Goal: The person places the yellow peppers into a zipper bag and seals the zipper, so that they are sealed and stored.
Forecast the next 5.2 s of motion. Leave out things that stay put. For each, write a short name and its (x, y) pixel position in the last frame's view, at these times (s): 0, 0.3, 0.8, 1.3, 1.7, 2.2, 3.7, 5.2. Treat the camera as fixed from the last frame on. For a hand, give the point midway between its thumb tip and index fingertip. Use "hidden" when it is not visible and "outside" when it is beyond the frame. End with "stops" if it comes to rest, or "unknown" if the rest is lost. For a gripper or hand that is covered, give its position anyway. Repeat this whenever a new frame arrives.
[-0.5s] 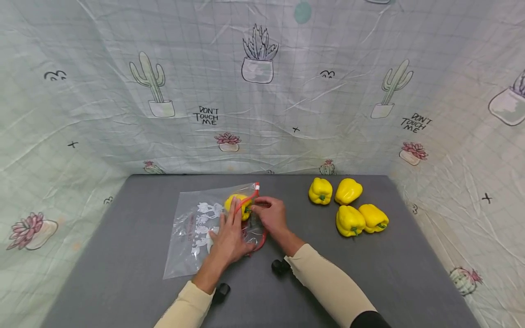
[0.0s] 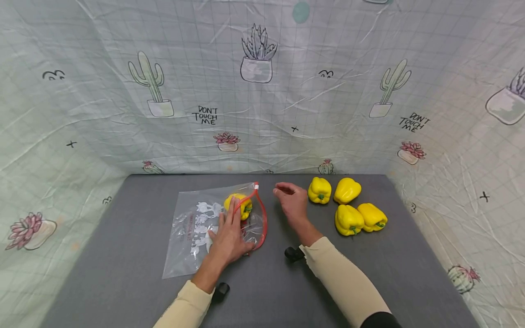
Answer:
yellow bell pepper: (320, 190) (320, 190) (320, 190) (318, 189) (319, 189) (318, 186) (308, 184) (294, 186)
right hand: (274, 188) (296, 178) (323, 175) (323, 179) (320, 183) (318, 185) (307, 182) (294, 185)

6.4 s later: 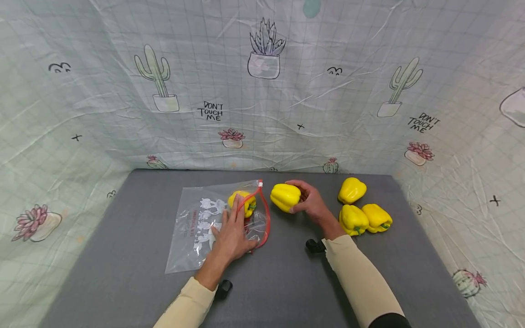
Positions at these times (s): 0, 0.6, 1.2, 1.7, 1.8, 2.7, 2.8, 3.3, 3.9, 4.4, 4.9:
yellow bell pepper: (285, 198) (281, 203) (272, 206) (267, 206) (266, 206) (264, 206) (264, 205) (261, 206) (257, 205) (254, 203) (250, 202)
right hand: (287, 197) (283, 202) (273, 205) (269, 206) (268, 206) (266, 205) (268, 205) (264, 205) (261, 206) (259, 203) (256, 203)

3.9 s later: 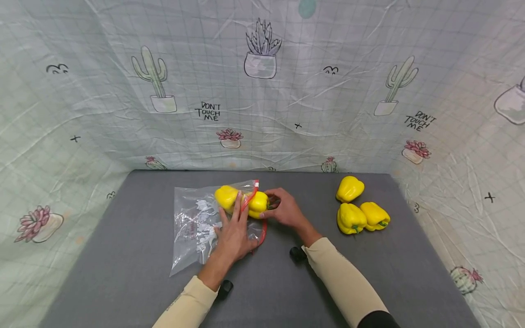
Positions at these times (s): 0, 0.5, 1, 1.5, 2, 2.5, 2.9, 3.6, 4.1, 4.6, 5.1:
yellow bell pepper: (255, 204) (252, 203) (248, 202) (245, 202) (242, 200) (238, 198) stops
right hand: (260, 205) (258, 202) (254, 203) (254, 203) (252, 202) (249, 200) (246, 197) (251, 199) (292, 179) (325, 170) (351, 170)

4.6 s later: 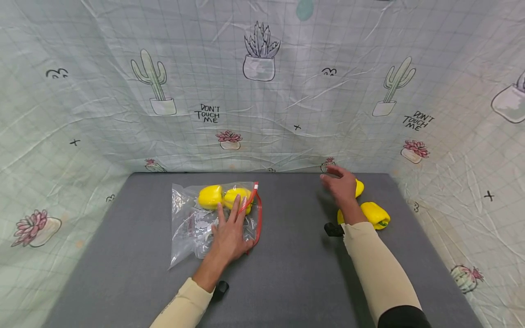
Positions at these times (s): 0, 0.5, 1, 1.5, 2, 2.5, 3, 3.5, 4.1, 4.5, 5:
yellow bell pepper: (358, 188) (358, 188) (348, 188) (346, 187) (343, 185) (333, 186) (326, 190) (318, 192) (307, 197) (301, 200) (292, 203)
right hand: (325, 171) (351, 171) (354, 182) (350, 185) (345, 182) (336, 182) (326, 185) (318, 188) (307, 193) (301, 195) (293, 198)

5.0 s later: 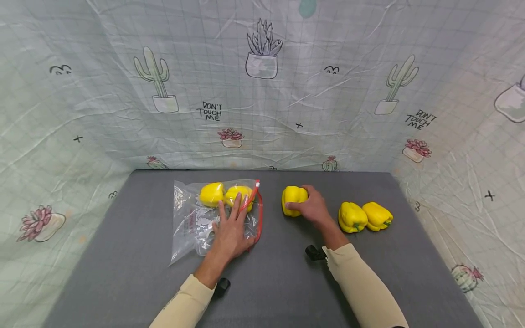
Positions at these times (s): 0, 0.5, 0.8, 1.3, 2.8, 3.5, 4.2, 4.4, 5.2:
yellow bell pepper: (294, 200) (287, 204) (282, 206) (271, 213) (253, 220) (251, 219) (247, 217) (247, 216) (237, 215)
right hand: (294, 196) (286, 200) (281, 203) (269, 209) (253, 213) (249, 217) (244, 217) stops

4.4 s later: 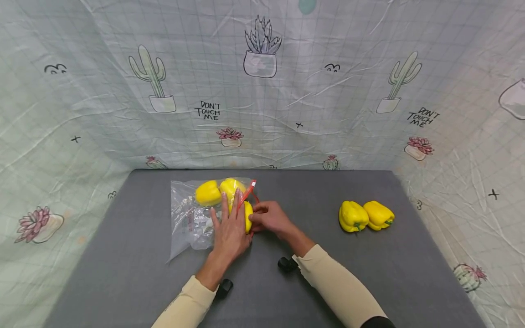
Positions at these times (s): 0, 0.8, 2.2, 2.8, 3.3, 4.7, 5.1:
yellow bell pepper: (247, 217) (236, 215) (223, 212) (219, 216) stops
left hand: (246, 217) (244, 215) (240, 211) stops
right hand: (245, 216) (242, 213) (237, 212) (236, 213) (259, 201) (354, 209) (352, 211)

